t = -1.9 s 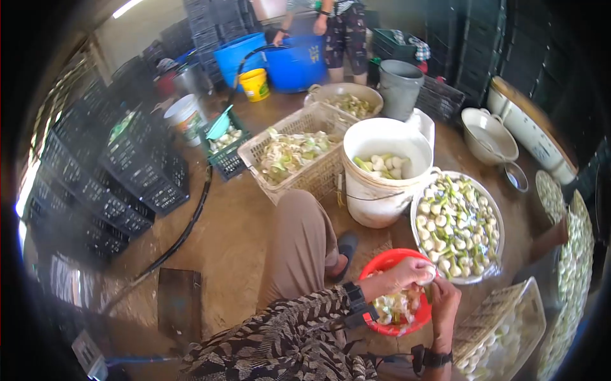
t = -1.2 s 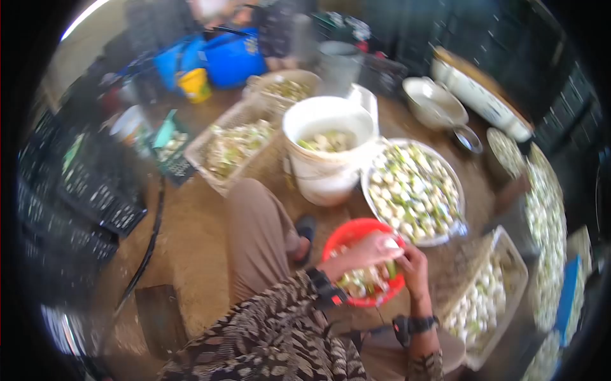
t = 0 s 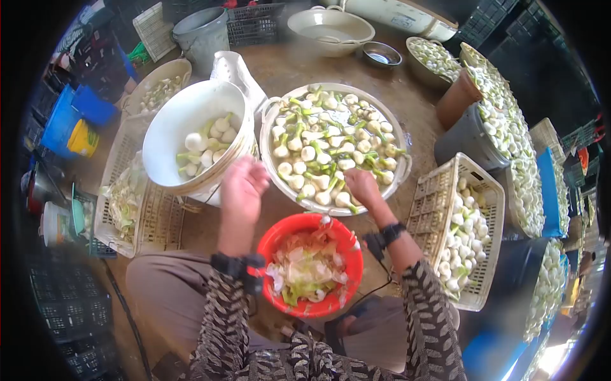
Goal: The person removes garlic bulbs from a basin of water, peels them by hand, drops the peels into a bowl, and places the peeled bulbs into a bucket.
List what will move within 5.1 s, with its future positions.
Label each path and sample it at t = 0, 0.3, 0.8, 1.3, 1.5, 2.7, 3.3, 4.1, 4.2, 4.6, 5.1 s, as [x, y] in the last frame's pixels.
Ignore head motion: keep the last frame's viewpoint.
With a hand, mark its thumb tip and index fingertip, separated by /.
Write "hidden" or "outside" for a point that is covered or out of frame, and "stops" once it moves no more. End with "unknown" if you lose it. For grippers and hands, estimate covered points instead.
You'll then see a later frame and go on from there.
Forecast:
garlic bulb with green stem: hidden [306, 153] [302, 167] [317, 187] [325, 221] [315, 278] [318, 262] hidden hidden hidden hidden
garlic bulb with green stem: hidden hidden hidden hidden hidden hidden hidden hidden hidden [312, 180] [317, 241]
left hand: [246, 157]/[250, 156] [282, 180]/[284, 175] [287, 189]/[288, 183] [314, 179]/[314, 172] [330, 222]/[325, 204] [317, 288]/[325, 259] [320, 276]/[324, 254] [274, 174]/[278, 173] [278, 178]/[281, 177] [308, 179]/[309, 173] [320, 243]/[321, 233]
right hand: [346, 174]/[346, 176] [303, 155]/[314, 145] [313, 159]/[313, 158] [328, 188]/[329, 176] [339, 221]/[342, 223] [329, 270]/[326, 266] [335, 254]/[330, 257] [318, 160]/[317, 155] [314, 161]/[315, 161] [316, 172]/[315, 177] [327, 252]/[329, 250]

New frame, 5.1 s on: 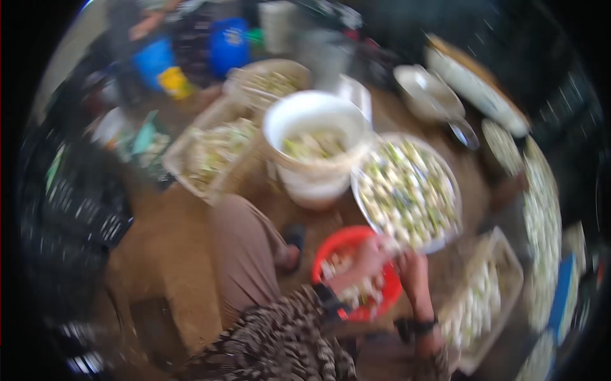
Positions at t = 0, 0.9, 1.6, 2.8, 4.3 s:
garlic bulb with green stem: [391, 245] [367, 267] [376, 266] [375, 262] hidden
left hand: [393, 247]/[395, 242] [368, 258]/[378, 253] [377, 273]/[384, 257] [380, 266]/[386, 260] [386, 209]/[387, 207]
right hand: [398, 254]/[398, 254] [392, 269]/[392, 260] [392, 266]/[389, 264] [386, 265]/[380, 266] [413, 206]/[414, 207]

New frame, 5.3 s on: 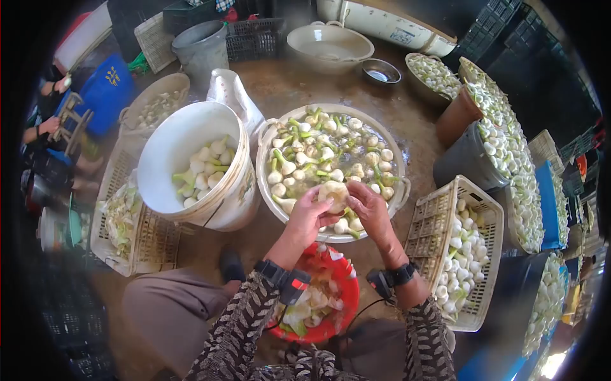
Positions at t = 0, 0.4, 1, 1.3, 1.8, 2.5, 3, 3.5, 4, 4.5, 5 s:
garlic bulb with green stem: [333, 195] [332, 260] [285, 309] [297, 312] [300, 308] [304, 295] [309, 289] [253, 260] [289, 256] [210, 142] hidden
left hand: [330, 198]/[329, 187] [336, 265]/[325, 247] [267, 296]/[293, 298] [284, 299]/[306, 302] [306, 314]/[315, 305] [300, 313]/[309, 281] [315, 304]/[307, 272] [232, 247]/[259, 250] [301, 262]/[289, 237] [310, 277]/[313, 261] [302, 252]/[304, 242]
right hand: [342, 201]/[343, 182] [353, 260]/[356, 264] [321, 309]/[317, 300] [317, 317]/[319, 315] [318, 310]/[319, 309] [323, 295]/[322, 284] [319, 288]/[310, 286] [321, 318]/[319, 312] [297, 258]/[302, 238] [270, 116]/[268, 115] [310, 181]/[314, 175]

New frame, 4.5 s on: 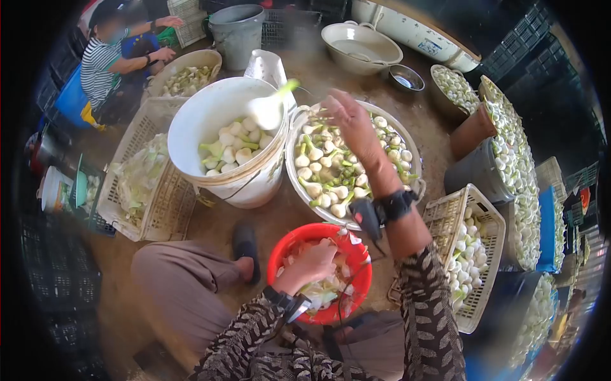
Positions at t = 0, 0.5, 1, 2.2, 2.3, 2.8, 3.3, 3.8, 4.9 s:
garlic bulb with green stem: hidden hidden [350, 154] [346, 287] [340, 280] [332, 273] [341, 273] [351, 271] hidden
left hand: [331, 257]/[335, 242] [326, 232]/[328, 223] [329, 153]/[342, 163] [345, 288]/[355, 267] [350, 289]/[351, 273] [323, 274]/[332, 255] [337, 281]/[344, 260] [337, 278]/[342, 269] [323, 205]/[325, 203]
right hand: [330, 98]/[324, 97] [333, 169]/[337, 165] [367, 158]/[367, 149] [363, 278]/[356, 281] [355, 280]/[348, 277] [354, 278]/[352, 277] [357, 275]/[359, 279] [369, 272]/[366, 264] [358, 179]/[360, 164]

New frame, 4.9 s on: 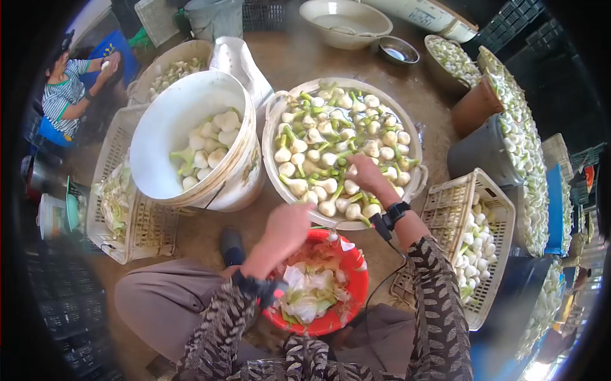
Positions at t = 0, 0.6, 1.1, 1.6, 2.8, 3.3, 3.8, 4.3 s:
garlic bulb with green stem: hidden [314, 177] [340, 250] [352, 292] [326, 309] [311, 311] [326, 317] [328, 315]
left hand: [305, 212]/[308, 208] [318, 188]/[319, 174] [342, 259]/[337, 229] [354, 297]/[349, 270] [324, 318]/[322, 293] [295, 300]/[317, 293] [326, 339]/[339, 306] [329, 326]/[344, 301]
right hand: [348, 172]/[349, 153] [350, 170]/[351, 163] [360, 257]/[357, 251] [374, 300]/[368, 298] [354, 301]/[358, 304] [338, 318]/[339, 315] [345, 299]/[340, 298] [365, 292]/[357, 293]

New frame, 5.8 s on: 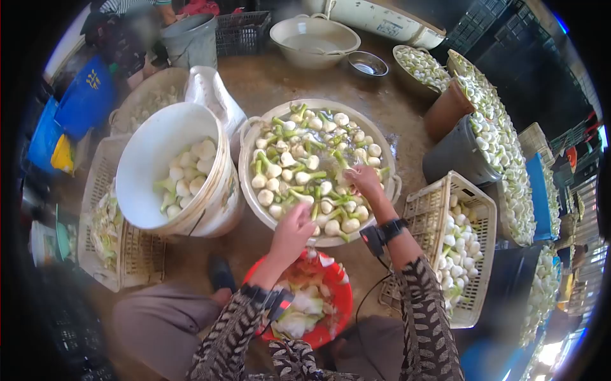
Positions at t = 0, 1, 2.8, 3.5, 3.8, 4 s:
garlic bulb with green stem: [346, 176] [299, 308] [296, 318] [210, 223] hidden hidden
left hand: [312, 222]/[309, 203] [289, 329]/[304, 309] [299, 332]/[306, 306] [214, 236]/[226, 216] [250, 202]/[254, 194] [282, 214]/[284, 207]
right hand: [343, 167]/[347, 176] [343, 290]/[344, 287] [340, 312]/[347, 300] [328, 246]/[327, 248] [367, 159]/[368, 160] [354, 166]/[356, 166]

